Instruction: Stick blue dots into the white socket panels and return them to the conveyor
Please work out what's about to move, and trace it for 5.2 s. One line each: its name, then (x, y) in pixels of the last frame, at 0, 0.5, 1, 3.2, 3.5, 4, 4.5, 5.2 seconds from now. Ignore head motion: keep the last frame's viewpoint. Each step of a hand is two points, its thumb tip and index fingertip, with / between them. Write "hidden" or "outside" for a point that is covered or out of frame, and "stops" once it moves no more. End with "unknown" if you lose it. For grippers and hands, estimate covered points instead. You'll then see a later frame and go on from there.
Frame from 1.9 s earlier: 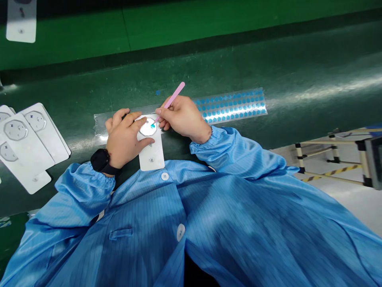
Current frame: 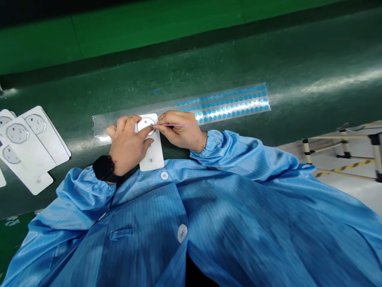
pink tweezers: (171, 125) (169, 130) (171, 130) (201, 86) (194, 88) (192, 90) (179, 90) (178, 92)
white socket panel: (150, 143) (150, 143) (151, 142) outside stops
white socket panel: (29, 148) (29, 148) (29, 148) (108, 123) (151, 135) (153, 134) (155, 137) (156, 138)
blue dot sticker: hidden hidden hidden hidden hidden (177, 117) (161, 121) (161, 121)
left hand: (148, 138)/(152, 128) (149, 138)/(153, 128) (149, 138)/(152, 129) (97, 114)/(92, 99) (150, 130)/(146, 118) (152, 132)/(149, 114) (155, 137)/(157, 120) (156, 138)/(157, 121)
right hand: (154, 127)/(158, 131) (154, 130)/(158, 134) (154, 130)/(160, 134) (177, 96)/(186, 99) (175, 101)/(182, 102) (173, 103)/(182, 104) (160, 101)/(166, 103) (159, 103)/(166, 105)

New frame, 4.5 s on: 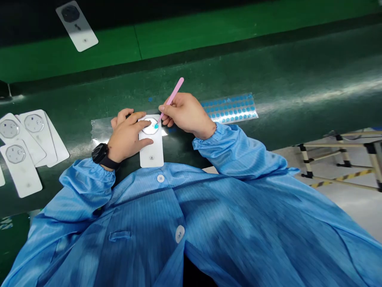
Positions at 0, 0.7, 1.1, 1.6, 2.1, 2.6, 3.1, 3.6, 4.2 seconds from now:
pink tweezers: (171, 98) (171, 101) (170, 100) (171, 100) (170, 100) (176, 100) (176, 118) (176, 120) (175, 122)
right hand: (154, 108)/(160, 110) (154, 109)/(160, 112) (153, 109)/(160, 112) (154, 109)/(160, 112) (153, 109)/(160, 113) (156, 105)/(162, 110) (158, 122)/(164, 126) (158, 124)/(163, 127) (158, 126)/(163, 129)

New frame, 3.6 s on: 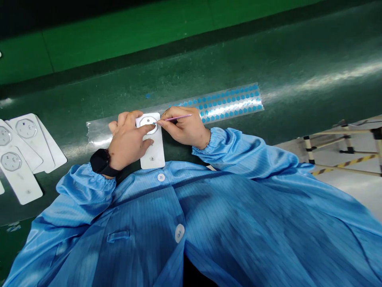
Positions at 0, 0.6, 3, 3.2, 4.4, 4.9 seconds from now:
pink tweezers: (174, 118) (173, 120) (162, 73) (176, 65) (184, 82) (183, 92)
white socket panel: (151, 141) (151, 141) (87, 15) stops
white socket panel: hidden hidden (7, 181) outside (133, 158) (133, 158)
left hand: (150, 140)/(154, 129) (149, 140)/(154, 129) (10, 162)/outside outside unknown
right hand: (156, 123)/(161, 125) (156, 125)/(161, 127) (149, 98)/(152, 93) (159, 90)/(158, 90) (168, 95)/(172, 97) (165, 96)/(173, 103)

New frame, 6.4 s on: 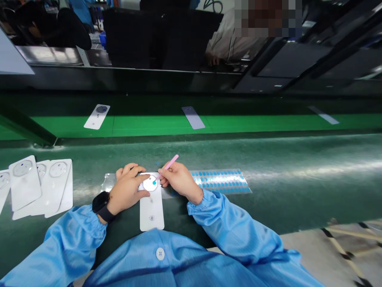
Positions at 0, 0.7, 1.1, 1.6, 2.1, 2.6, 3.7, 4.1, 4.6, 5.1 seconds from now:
pink tweezers: (168, 167) (167, 167) (166, 167) (172, 174) (170, 177) (169, 179) (170, 181) (171, 181) (173, 175) (200, 157)
white socket panel: (151, 201) (151, 201) (151, 201) (152, 201) (152, 201) (153, 201) (152, 201) (153, 201) (153, 202) (118, 144)
blue dot sticker: (154, 183) (154, 182) (154, 182) hidden hidden hidden hidden hidden hidden (118, 132)
left hand: (146, 193)/(151, 178) (144, 192)/(151, 182) (143, 191)/(152, 187) (143, 192)/(153, 185) (144, 191)/(154, 187) (143, 192)/(154, 186) (144, 191)/(154, 186) (144, 191)/(154, 186) (146, 194)/(151, 184) (111, 131)/(112, 125)
right hand: (155, 170)/(160, 174) (154, 171)/(159, 174) (155, 172)/(159, 174) (160, 177)/(162, 180) (158, 178)/(159, 184) (157, 180)/(158, 186) (159, 180)/(160, 186) (159, 180)/(160, 186) (160, 174)/(163, 178) (190, 154)/(187, 157)

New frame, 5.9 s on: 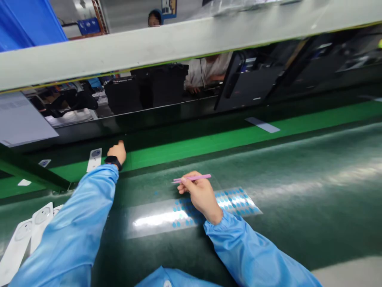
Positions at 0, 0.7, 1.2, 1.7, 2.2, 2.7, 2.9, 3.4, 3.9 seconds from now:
pink tweezers: (193, 179) (183, 190) (184, 190) (186, 188) (172, 196) stops
white socket panel: (148, 194) (147, 234) (150, 238) (155, 238) stops
blue dot sticker: hidden hidden hidden (176, 207) (159, 216) stops
left hand: (121, 151)/(120, 146) (139, 226)/(142, 224) (149, 230)/(150, 212) (155, 233)/(154, 212) (157, 234)/(156, 212) (157, 233)/(156, 212) (157, 233)/(156, 212) (157, 233)/(156, 212) (157, 233)/(157, 216)
right hand: (180, 176)/(182, 179) (174, 197)/(177, 198) (175, 197)/(177, 198) (175, 194)/(179, 197) (160, 202)/(164, 206) stops

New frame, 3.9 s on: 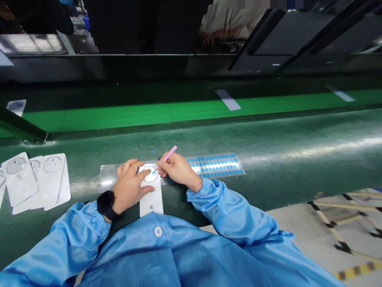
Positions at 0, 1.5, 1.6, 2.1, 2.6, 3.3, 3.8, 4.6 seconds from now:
pink tweezers: (167, 158) (170, 160) (171, 163) (168, 169) (169, 170) (166, 173) (165, 174) (183, 152)
right hand: (157, 163)/(159, 165) (157, 164)/(161, 166) (157, 166)/(160, 169) (157, 170)/(158, 175) (158, 172)/(159, 176) (157, 173)/(158, 178) (157, 174)/(159, 179) (170, 151)/(172, 154)

